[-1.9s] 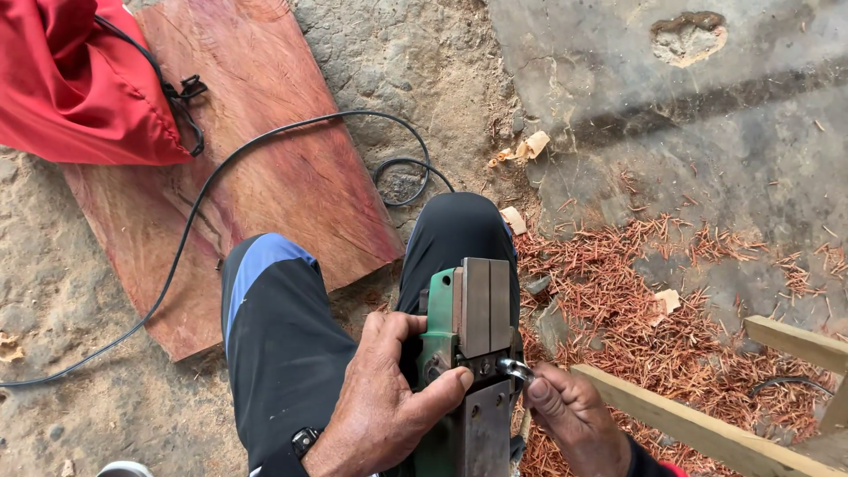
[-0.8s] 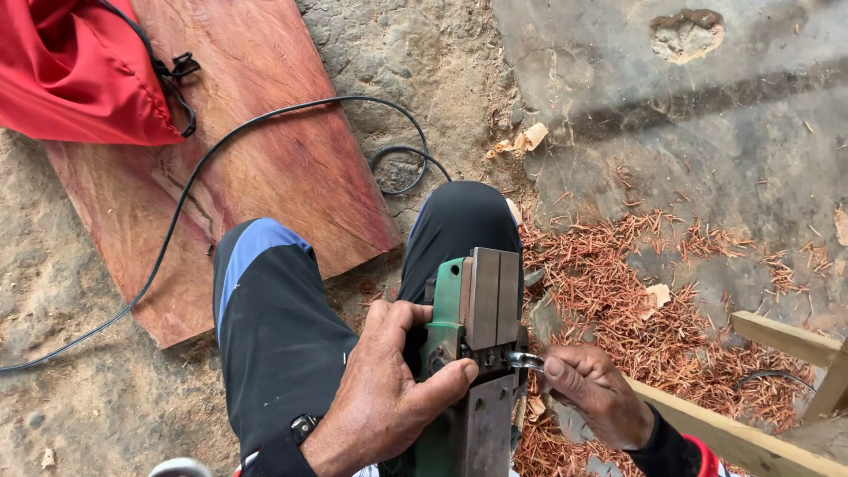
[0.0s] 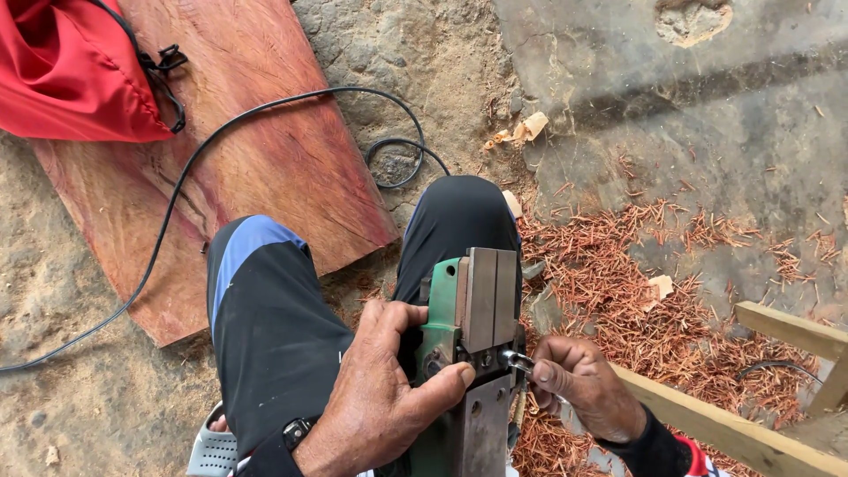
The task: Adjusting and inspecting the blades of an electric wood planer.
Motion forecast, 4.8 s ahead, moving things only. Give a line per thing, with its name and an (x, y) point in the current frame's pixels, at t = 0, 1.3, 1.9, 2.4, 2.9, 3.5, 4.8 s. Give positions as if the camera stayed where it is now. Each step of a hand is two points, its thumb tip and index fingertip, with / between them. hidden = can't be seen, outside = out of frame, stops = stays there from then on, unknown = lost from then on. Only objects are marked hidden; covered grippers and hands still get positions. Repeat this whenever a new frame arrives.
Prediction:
chrome L-shaped socket wrench: (533, 371) (519, 455) (574, 370) (551, 368) (550, 345) (549, 323) (540, 366)
right hand: (541, 364)/(541, 384) (487, 453)/(507, 430) (563, 379)/(555, 351) (545, 376)/(543, 357) (544, 374)/(529, 361) (551, 367)/(528, 346) (537, 380)/(556, 372)

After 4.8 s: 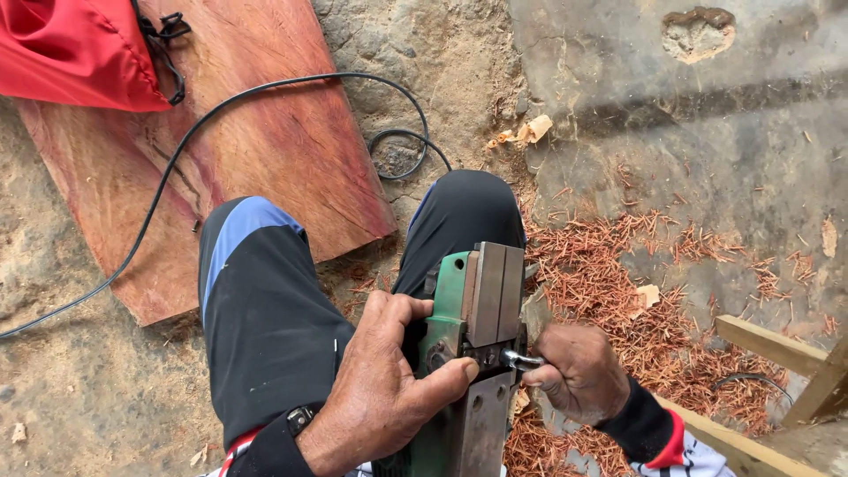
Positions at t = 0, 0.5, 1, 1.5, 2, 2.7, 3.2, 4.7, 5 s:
chrome L-shaped socket wrench: (533, 362) (532, 360) (540, 377) (523, 365) (521, 363) (516, 384) (507, 396) (520, 363) (520, 365)
right hand: (530, 376)/(547, 369) (527, 375)/(546, 377) (570, 380)/(576, 385) (533, 371)/(556, 360) (525, 375)/(542, 352) (515, 371)/(506, 347) (499, 369)/(497, 358) (532, 370)/(541, 362) (529, 373)/(539, 370)

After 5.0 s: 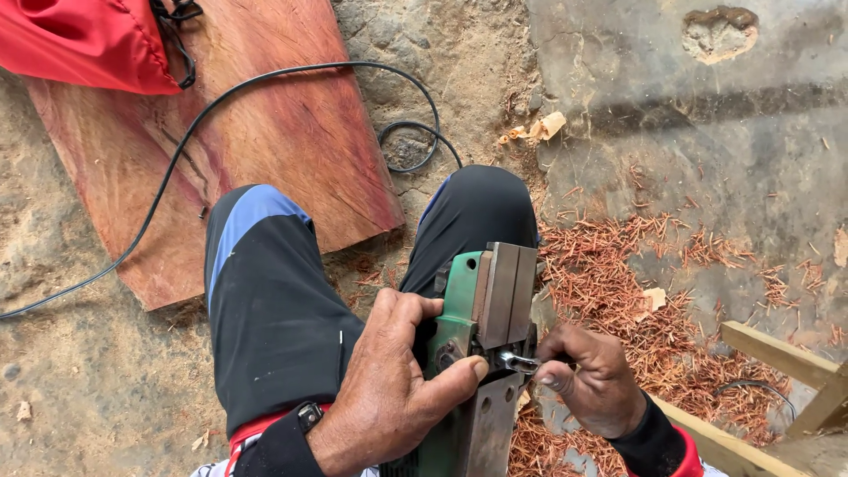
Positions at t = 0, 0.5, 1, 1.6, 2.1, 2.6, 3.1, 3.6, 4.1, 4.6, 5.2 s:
green electric wood planer: (484, 364) (482, 363) (482, 365) (480, 369) (479, 371) (479, 372) (479, 370) (480, 369) (478, 369) (479, 364) (460, 337)
chrome L-shaped socket wrench: (530, 364) (528, 369) (528, 367) (546, 385) (489, 414) (517, 370) (512, 366) (512, 366) (512, 373) (586, 359) (390, 145)
left hand: (477, 369)/(436, 312) (475, 370)/(434, 310) (474, 368)/(435, 311) (464, 380)/(436, 314) (466, 379)/(437, 315) (466, 384)/(438, 316) (464, 381)/(434, 315) (465, 380)/(433, 312) (463, 379)/(431, 314) (458, 372)/(430, 310) (435, 355)/(414, 310)
right hand: (540, 372)/(548, 370) (538, 378)/(550, 387) (541, 376)/(547, 394) (510, 401)/(531, 377) (487, 373)/(494, 367) (539, 371)/(542, 374) (531, 376)/(535, 380) (528, 378)/(536, 387) (524, 386)/(519, 405) (600, 326)/(590, 357) (403, 159)/(402, 158)

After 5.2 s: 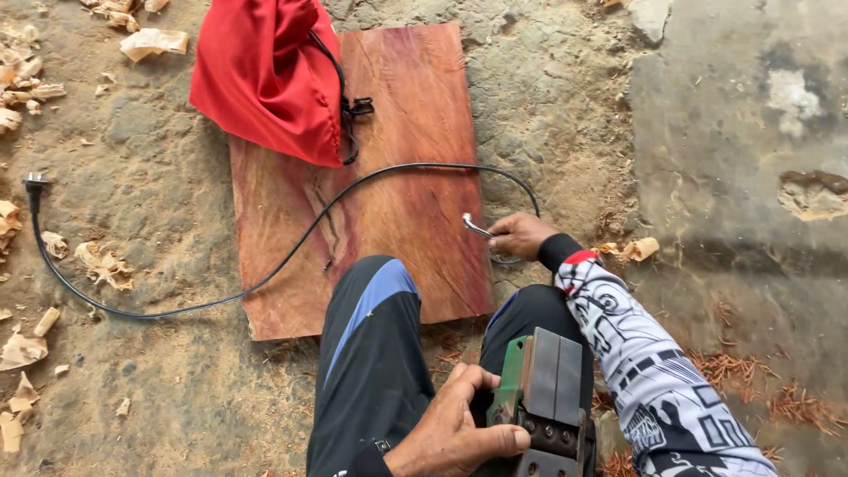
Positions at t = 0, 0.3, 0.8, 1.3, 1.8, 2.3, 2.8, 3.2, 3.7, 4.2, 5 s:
green electric wood planer: (543, 424) (533, 415) (543, 407) (559, 449) (567, 450) (578, 452) (592, 455) (585, 453) (600, 462) (599, 464) (605, 467)
chrome L-shaped socket wrench: (482, 231) (446, 249) stops
left hand: (522, 437)/(497, 387) (510, 417)/(489, 377) (517, 371)/(518, 362) (535, 416)/(532, 411) (544, 410)/(537, 401) (562, 428)/(564, 417) (565, 428)/(557, 419) (557, 433)/(552, 420) (570, 440)/(564, 421) (598, 458)/(569, 443) (596, 450)/(575, 435)
right hand: (491, 244)/(488, 242) (579, 246)/(556, 237) (628, 405)/(609, 358) (620, 445)/(614, 417) (627, 466)/(615, 424) (620, 452)/(616, 422) (646, 457)/(644, 432) (603, 460)/(629, 466) (629, 476)/(635, 464) outside/(622, 472) outside/(633, 467)

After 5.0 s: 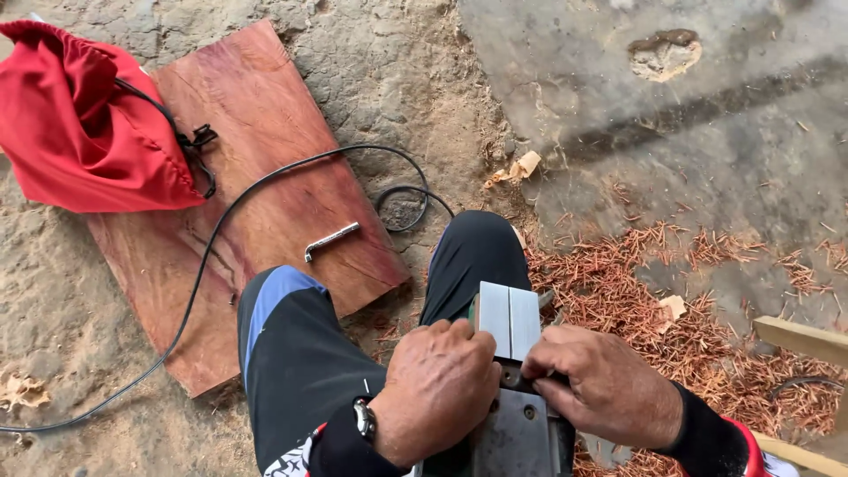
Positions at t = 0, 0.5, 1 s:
left hand: (492, 373)/(472, 367) (479, 367)/(470, 361) (454, 396)/(461, 369)
right hand: (538, 389)/(532, 373) (529, 387)/(532, 372) (554, 378)/(549, 368)

